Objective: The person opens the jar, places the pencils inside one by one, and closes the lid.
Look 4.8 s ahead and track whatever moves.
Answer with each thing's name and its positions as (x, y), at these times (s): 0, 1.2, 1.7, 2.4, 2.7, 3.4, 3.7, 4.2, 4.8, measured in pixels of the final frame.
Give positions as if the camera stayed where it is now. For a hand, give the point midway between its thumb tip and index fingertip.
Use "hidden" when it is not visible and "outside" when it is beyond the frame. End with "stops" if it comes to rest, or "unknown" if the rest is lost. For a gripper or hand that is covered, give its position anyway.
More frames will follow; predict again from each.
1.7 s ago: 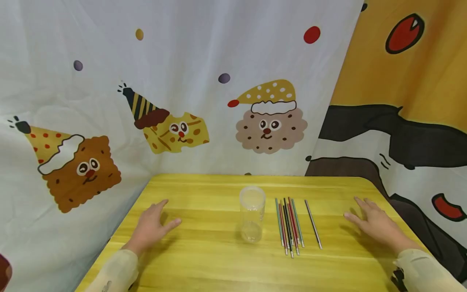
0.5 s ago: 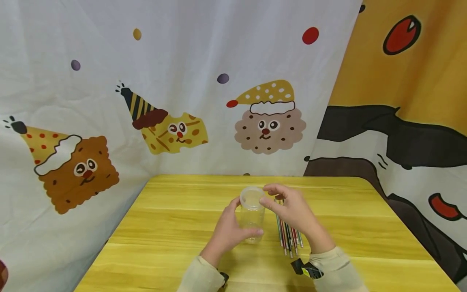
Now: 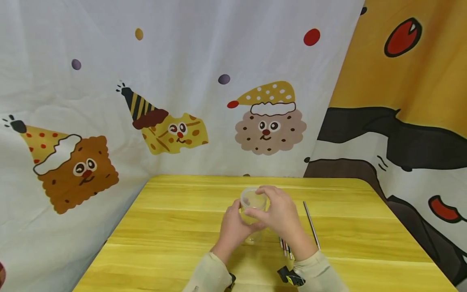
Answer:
right hand: (252, 204) (252, 196) (253, 194) (253, 194) (253, 194) (254, 196) (253, 195) (250, 192) (251, 190)

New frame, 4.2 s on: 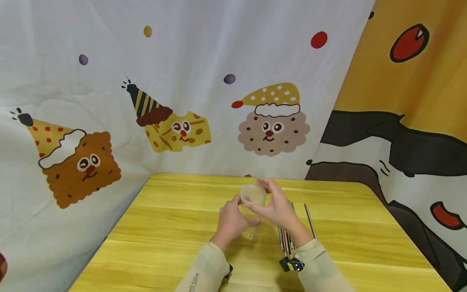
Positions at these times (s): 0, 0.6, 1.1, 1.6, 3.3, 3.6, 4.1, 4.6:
clear round lid: (253, 195) (253, 195) (254, 194) (266, 185) (323, 210) stops
dark blue striped pencil: (312, 225) (312, 225) (312, 225) (312, 225) (312, 225) (312, 227) (311, 226) (296, 164)
right hand: (253, 193) (253, 190) (252, 191) (267, 182) (323, 203) (311, 210) (310, 218) (303, 158)

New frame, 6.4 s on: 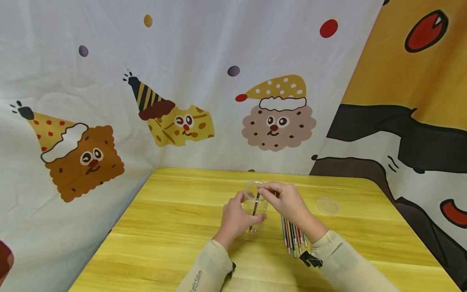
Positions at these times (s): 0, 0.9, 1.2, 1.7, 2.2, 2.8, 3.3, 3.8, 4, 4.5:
teal pencil: (302, 223) (302, 223) (302, 223) (306, 223) (307, 223) (298, 177) (280, 169) (263, 201) (260, 204) (257, 208)
right hand: (260, 191) (302, 202) (301, 209) (303, 209) (304, 214) (304, 156) (288, 151) (265, 179) (263, 184) (259, 188)

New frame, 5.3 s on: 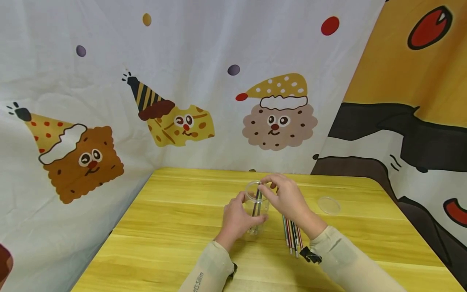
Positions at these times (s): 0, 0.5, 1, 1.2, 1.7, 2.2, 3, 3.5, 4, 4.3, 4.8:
red striped pencil: (306, 221) (306, 221) (304, 220) (304, 218) (304, 218) (306, 191) (277, 176) (259, 204) stops
right hand: (261, 186) (295, 196) (303, 219) (304, 218) (305, 215) (307, 171) (286, 158) (263, 185) (259, 190) (259, 187) (288, 200)

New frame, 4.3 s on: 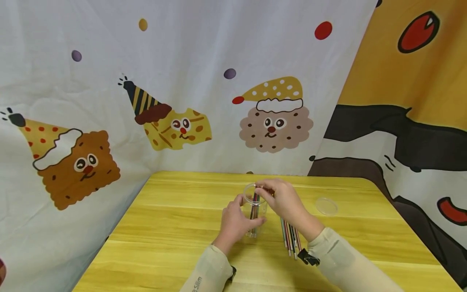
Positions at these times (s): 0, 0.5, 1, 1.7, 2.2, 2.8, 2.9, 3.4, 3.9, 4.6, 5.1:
red striped pencil: (297, 231) (297, 231) (298, 230) (300, 230) (302, 228) (303, 214) (299, 205) (276, 164) (252, 201) (249, 206) (249, 205)
left hand: (260, 210) (260, 209) (260, 209) (259, 208) (256, 206) (257, 194) stops
right hand: (257, 189) (286, 201) (292, 215) (297, 213) (300, 212) (299, 199) (298, 186) (287, 145) (257, 179) (252, 186) (255, 183)

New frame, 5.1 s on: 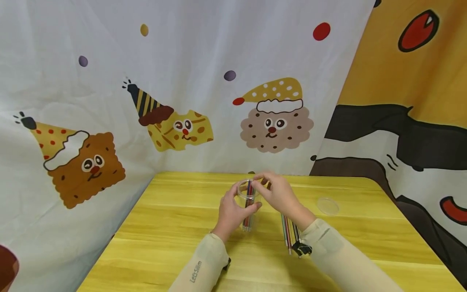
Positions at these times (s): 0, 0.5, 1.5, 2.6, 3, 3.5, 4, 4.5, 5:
dark green striped pencil: (295, 221) (295, 221) (305, 218) (261, 156) (246, 187) (246, 201) stops
right hand: (255, 182) (297, 203) (304, 209) (268, 139) (246, 167) (246, 178) (249, 178) (250, 179) (267, 170)

